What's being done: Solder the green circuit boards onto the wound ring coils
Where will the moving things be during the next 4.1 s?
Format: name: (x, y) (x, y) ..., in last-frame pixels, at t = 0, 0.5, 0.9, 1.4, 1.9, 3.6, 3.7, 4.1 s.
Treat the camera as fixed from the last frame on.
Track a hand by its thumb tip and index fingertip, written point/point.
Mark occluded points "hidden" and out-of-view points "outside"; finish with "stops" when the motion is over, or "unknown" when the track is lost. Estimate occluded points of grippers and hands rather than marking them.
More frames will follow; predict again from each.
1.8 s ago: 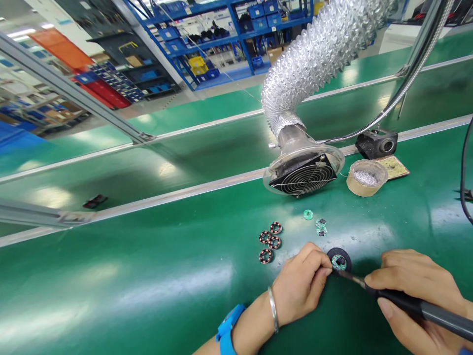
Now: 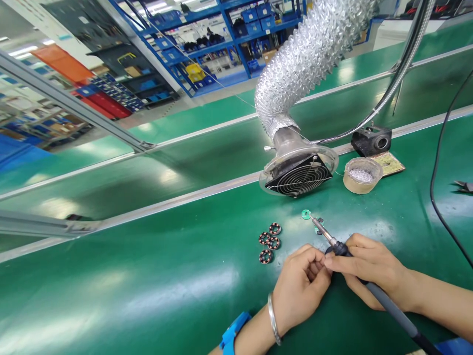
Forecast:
soldering iron: (368, 283) (371, 287) (401, 285) (397, 283) (397, 271) (367, 284) (367, 284) (393, 281)
right hand: (347, 268)/(327, 264) (353, 271)/(330, 268) (388, 292)/(365, 277) (383, 288)/(366, 283) (384, 278)/(365, 263) (349, 274)/(330, 270) (349, 274)/(329, 271) (376, 280)/(350, 259)

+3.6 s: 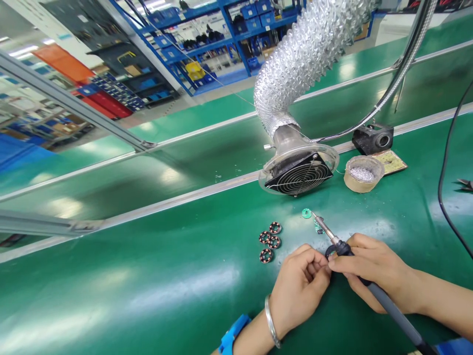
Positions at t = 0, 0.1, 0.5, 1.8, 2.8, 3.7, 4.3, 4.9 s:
soldering iron: (368, 284) (368, 284) (395, 282) (395, 291) (394, 290) (382, 274) (378, 269) (368, 270)
ring coil with green circuit board on top: (333, 257) (332, 257) (336, 259) (336, 259) (336, 259) (336, 259) (342, 259) (336, 260)
left hand: (325, 271)/(328, 278) (325, 273)/(327, 279) (324, 273)/(329, 279) (323, 273)/(329, 279) (324, 273)/(330, 278) (324, 272)/(330, 278) (332, 266)/(334, 263) (326, 267)/(329, 265)
right hand: (349, 274)/(330, 270) (349, 273)/(330, 271) (377, 280)/(351, 259) (385, 291)/(366, 291) (384, 291)/(364, 291) (352, 262)/(337, 254) (351, 265)/(338, 256) (344, 265)/(331, 258)

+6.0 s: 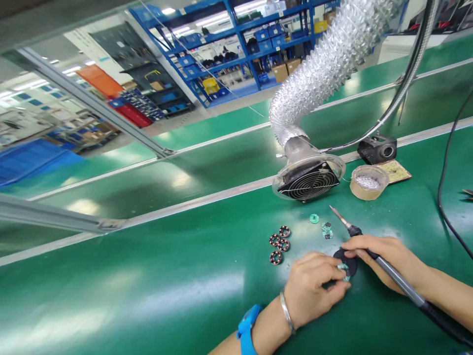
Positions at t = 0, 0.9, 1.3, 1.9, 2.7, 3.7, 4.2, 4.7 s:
soldering iron: (379, 260) (375, 264) (376, 263) (381, 277) (367, 264) (377, 271) (373, 280) (374, 261)
ring coil with green circuit board on top: (344, 272) (348, 303) stops
copper-wound ring coil: (285, 232) (307, 239) (345, 262) (344, 263) (345, 261) hidden hidden (347, 262)
round green circuit board: (314, 218) (314, 218) (314, 218) (314, 218) (314, 218) (340, 255) (337, 258) (347, 257)
left hand: (351, 286)/(348, 283) (308, 246)/(306, 230) (347, 273)/(344, 250) (339, 268)/(340, 262) (339, 273)/(348, 286) (334, 254)/(328, 238) (342, 260)/(330, 228) (342, 275)/(351, 275)
right hand: (358, 253)/(347, 252) (357, 252)/(348, 256) (360, 252)/(350, 253) (357, 270)/(354, 274) (354, 264)/(346, 261) (351, 260)/(347, 257) (350, 270)/(340, 267) (357, 262)/(345, 250)

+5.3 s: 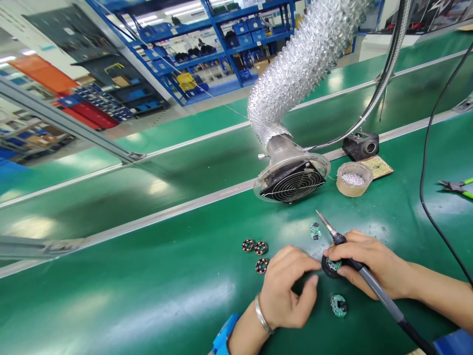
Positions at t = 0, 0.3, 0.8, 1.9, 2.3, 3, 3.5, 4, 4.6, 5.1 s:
soldering iron: (362, 269) (361, 270) (366, 274) (396, 294) (392, 297) (391, 288) (393, 294) (391, 295) (387, 277) (364, 278)
left hand: (316, 275)/(324, 270) (322, 265)/(327, 268) (327, 266)/(329, 268) (322, 266)/(326, 269) (323, 266)/(327, 268) (323, 266)/(327, 268) (323, 266)/(326, 269) (323, 266)/(327, 268) (322, 266)/(327, 269) (326, 271)/(330, 273)
right hand: (343, 268)/(331, 264) (343, 266)/(330, 263) (345, 267)/(332, 264) (379, 293)/(356, 280) (374, 294)/(356, 290) (383, 290)/(363, 283) (378, 296)/(358, 290) (377, 295)/(358, 289) (363, 267)/(345, 254) (343, 263)/(326, 262)

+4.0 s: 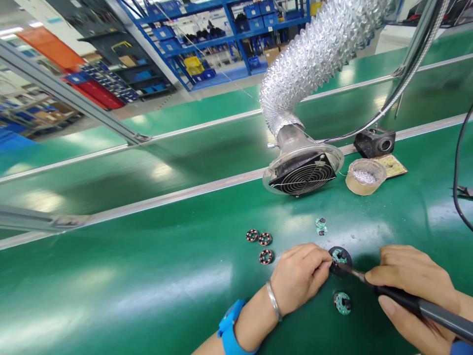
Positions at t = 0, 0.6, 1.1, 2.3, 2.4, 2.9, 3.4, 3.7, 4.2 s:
soldering iron: (405, 299) (402, 280) (373, 278) (406, 288) (403, 288) (400, 287) (406, 285) (400, 286) (406, 286)
right hand: (389, 298)/(369, 290) (374, 268)/(358, 253) (351, 262)/(334, 259) (391, 292)/(372, 284) (388, 293)/(372, 286) (386, 292)/(370, 284) (393, 291)/(377, 284) (385, 292)/(371, 285) (393, 291)/(377, 285)

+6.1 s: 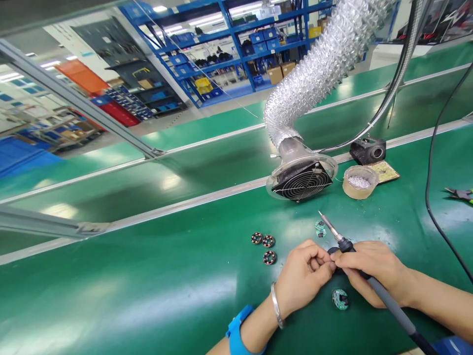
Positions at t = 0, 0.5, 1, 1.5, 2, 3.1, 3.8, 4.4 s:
soldering iron: (370, 278) (379, 277) (392, 271) (388, 271) (390, 267) (373, 265) (365, 270) (364, 269)
left hand: (332, 266)/(332, 270) (325, 267)/(328, 271) (324, 269)/(329, 272) (324, 269)/(330, 274) (325, 268)/(331, 273) (334, 263)/(340, 265) (330, 271)/(339, 264) (329, 266)/(331, 262)
right hand: (351, 268)/(338, 270) (362, 269)/(340, 257) (380, 276)/(364, 274) (378, 276)/(362, 274) (386, 274)/(368, 268) (351, 263)/(340, 253) (343, 264)/(333, 258) (342, 266)/(333, 258)

